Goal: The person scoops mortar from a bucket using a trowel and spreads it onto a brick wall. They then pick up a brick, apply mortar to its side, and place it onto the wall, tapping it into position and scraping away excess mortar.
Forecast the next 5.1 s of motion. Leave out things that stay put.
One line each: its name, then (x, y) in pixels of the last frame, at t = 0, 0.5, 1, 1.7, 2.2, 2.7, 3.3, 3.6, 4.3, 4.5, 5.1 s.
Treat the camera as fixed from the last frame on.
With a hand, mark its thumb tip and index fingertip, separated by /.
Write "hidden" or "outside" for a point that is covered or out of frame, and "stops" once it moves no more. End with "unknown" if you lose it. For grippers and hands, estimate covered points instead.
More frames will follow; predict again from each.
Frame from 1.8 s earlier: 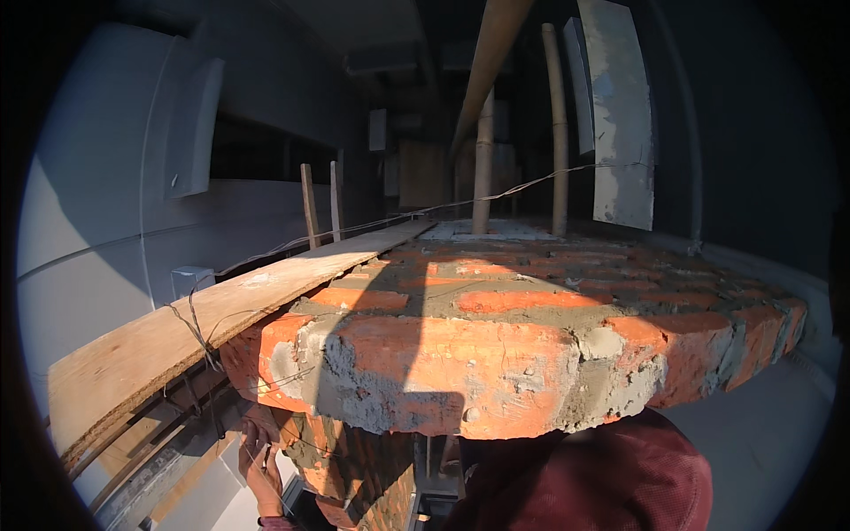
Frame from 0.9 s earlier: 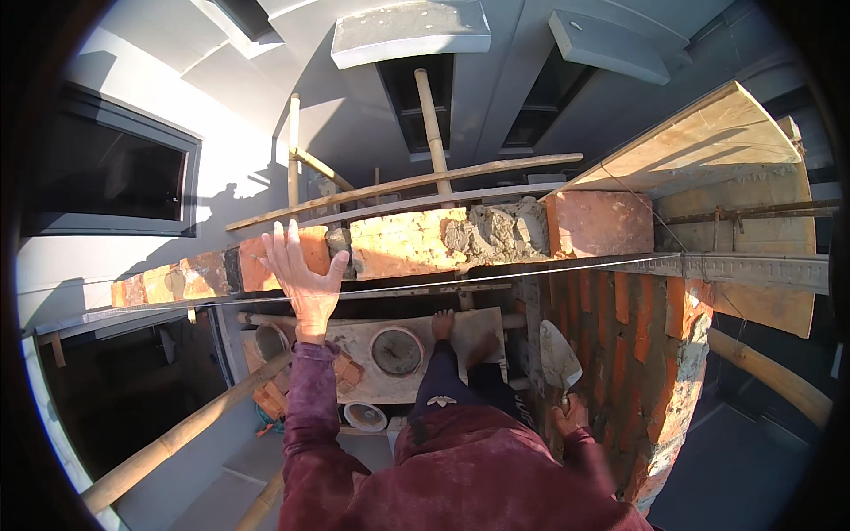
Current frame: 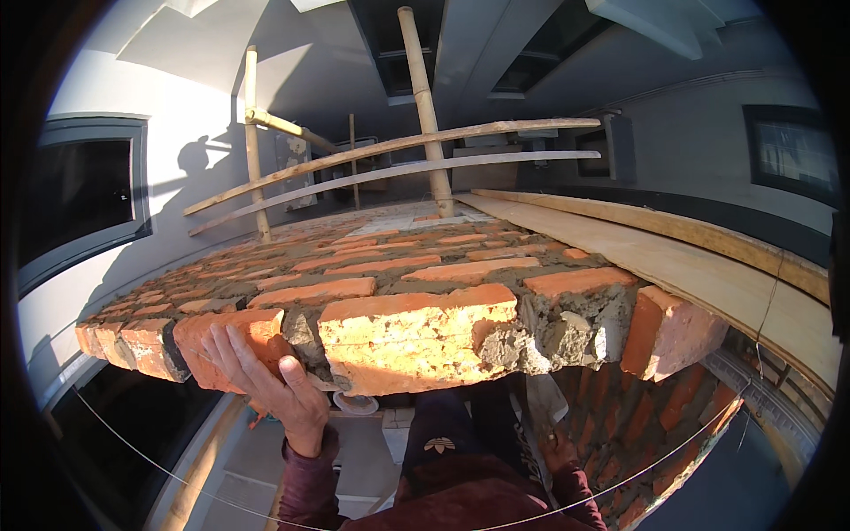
steel masonry trowel: (546, 402) (534, 406) (553, 393) hidden hidden (547, 402) (643, 329) (600, 318) (406, 399) (375, 365) (389, 328)
left hand: (284, 362)/(227, 327) (284, 363)/(238, 323) (275, 316)/(237, 290) (345, 431)/(339, 407) (384, 456)/(371, 433) (418, 452)/(408, 433) (394, 435)/(390, 420) (409, 447)/(408, 436) (464, 436)/(438, 421) (455, 431)/(444, 425) (452, 431)/(447, 425)
right hand: (542, 445)/(552, 430) (529, 444)/(537, 432) (537, 438)/(549, 427) (509, 420)/(511, 414) (501, 427)/(502, 420) (549, 441)/(556, 431) (705, 371)/(714, 327) (652, 353)/(660, 314) (450, 404)/(443, 394) (399, 352)/(398, 347) (420, 336)/(419, 327)

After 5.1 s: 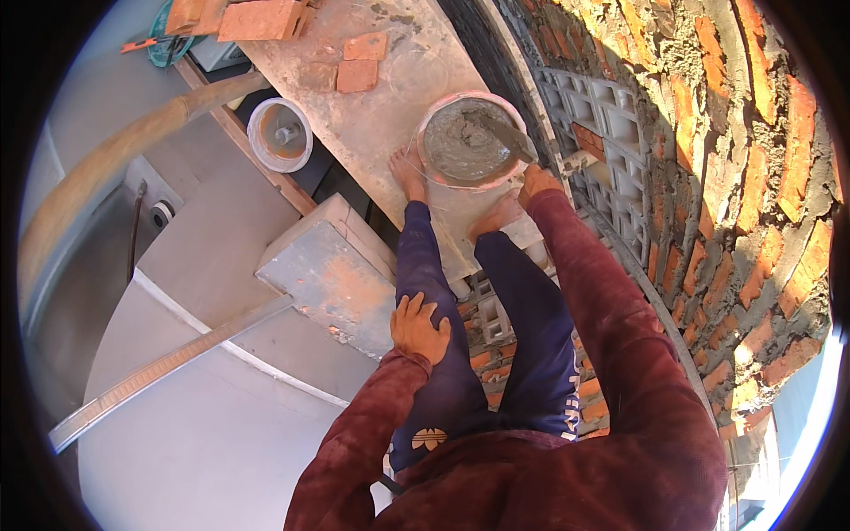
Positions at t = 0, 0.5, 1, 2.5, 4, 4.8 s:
steel masonry trowel: (499, 133) (476, 154) (481, 171) (801, 365) (510, 154) (472, 159)
left hand: (444, 321)/(433, 305) (431, 323)/(423, 309) (421, 309)/(412, 294) (376, 277)/(368, 257) (441, 332)/(423, 298) (425, 335)/(417, 312)
right hand: (523, 184)/(531, 177) (476, 190)/(482, 187) (502, 220)/(496, 207) (768, 396)/(756, 382) (530, 201)/(535, 195) (470, 199)/(474, 192)

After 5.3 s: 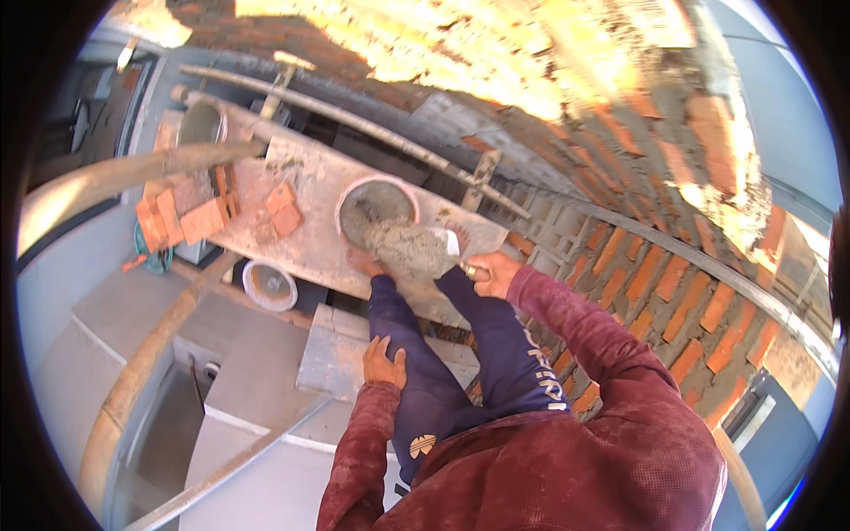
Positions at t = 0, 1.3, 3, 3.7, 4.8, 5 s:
steel masonry trowel: (424, 252) (726, 191) (427, 227) (404, 221) (631, 264) (753, 217)
left hand: (403, 353)/(388, 338) (349, 317)/(338, 299) (430, 370)/(394, 343) (421, 366)/(403, 348) (388, 338)/(370, 314) (372, 332)/(354, 307)
right hand: (480, 287)/(479, 279) (696, 258)/(694, 246) (470, 256)/(475, 247) (414, 249)/(415, 243) (662, 348)/(661, 335) (743, 316)/(745, 303)

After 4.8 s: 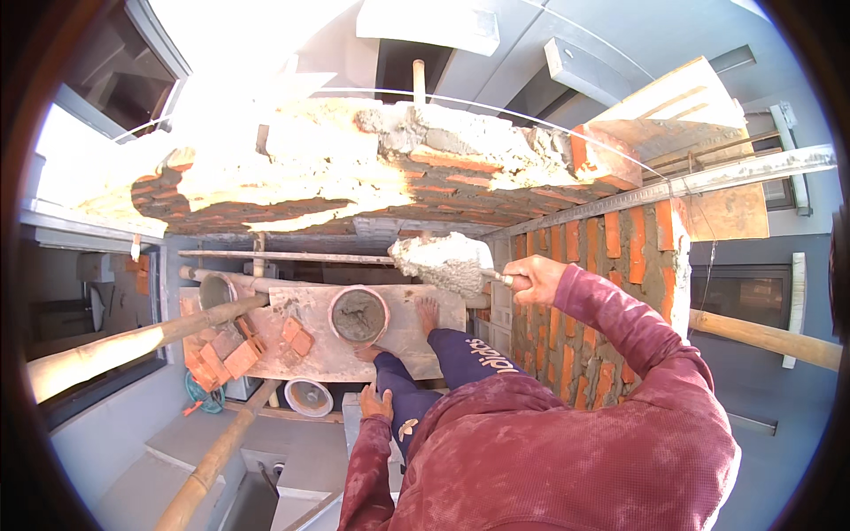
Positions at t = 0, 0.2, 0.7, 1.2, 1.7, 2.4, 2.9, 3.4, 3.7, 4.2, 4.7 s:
steel masonry trowel: (450, 264) (501, 176) (522, 138) (521, 178) (528, 184) (434, 164) (422, 172) (535, 192) (532, 198) (620, 104) (525, 82)
left hand: (388, 393)/(371, 383) (373, 390)/(356, 380) (364, 392)/(349, 382) (347, 386)/(337, 373) (344, 392)/(332, 385) (299, 388)/(290, 380) (276, 406)/(267, 396) (286, 395)/(277, 384) (293, 388)/(285, 378) (321, 408)/(318, 405) (345, 376)/(344, 373)
right hand: (519, 297)/(515, 289) (564, 232)/(563, 222) (553, 189)/(552, 172) (532, 236)/(538, 235) (545, 234)/(531, 246) (449, 222)/(450, 229) (417, 225)/(416, 233) (526, 235)/(527, 239) (528, 247)/(519, 258) (657, 173)/(661, 149) (586, 126)/(583, 113)

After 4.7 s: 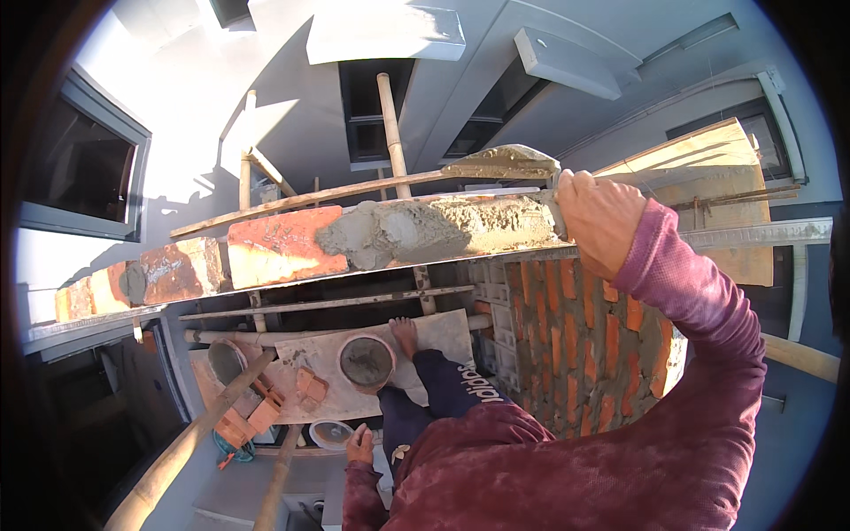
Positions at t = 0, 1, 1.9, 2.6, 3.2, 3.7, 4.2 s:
steel masonry trowel: (506, 163) (391, 369) (380, 365) (384, 366) (388, 314) (376, 194) (410, 298)
left hand: (368, 434)/(366, 428) (437, 448)/(422, 440) (433, 455)/(419, 447) (424, 446)/(410, 439) (395, 443)/(381, 436) (385, 454)/(374, 446) (405, 451)/(391, 438)
right hand: (584, 221)/(580, 199) (402, 378)/(406, 375) (402, 382)/(402, 377) (419, 370)/(418, 365) (467, 355)/(471, 340) (438, 274)/(435, 247) (447, 358)/(452, 342)

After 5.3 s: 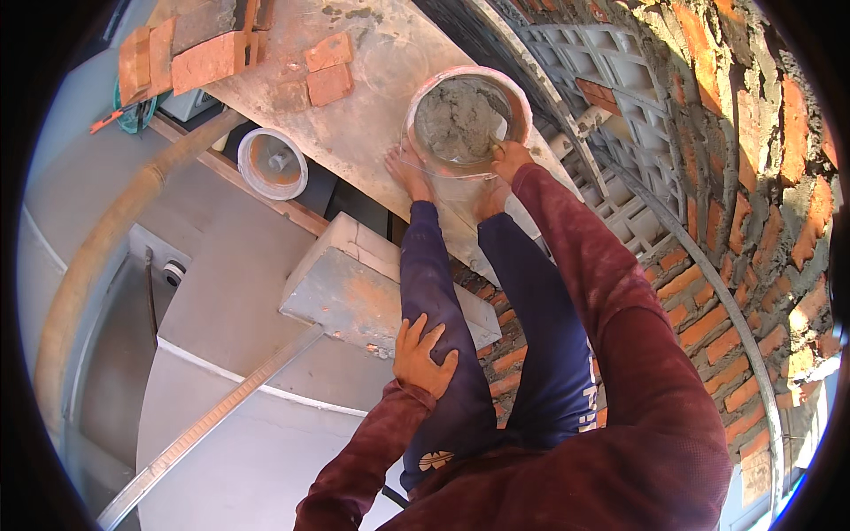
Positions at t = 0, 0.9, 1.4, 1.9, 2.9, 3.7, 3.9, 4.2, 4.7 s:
steel masonry trowel: (482, 131) (521, 180) hidden hidden hidden (733, 232) (551, 150) (513, 139) (475, 130)
left hand: (453, 356)/(443, 329) (446, 335)/(430, 305) (351, 304)/(330, 266) (387, 317)/(364, 269) (368, 271)/(349, 236) (499, 494)/(490, 425) unknown
right hand: (492, 159)/(494, 152) (578, 261)/(572, 245) unknown

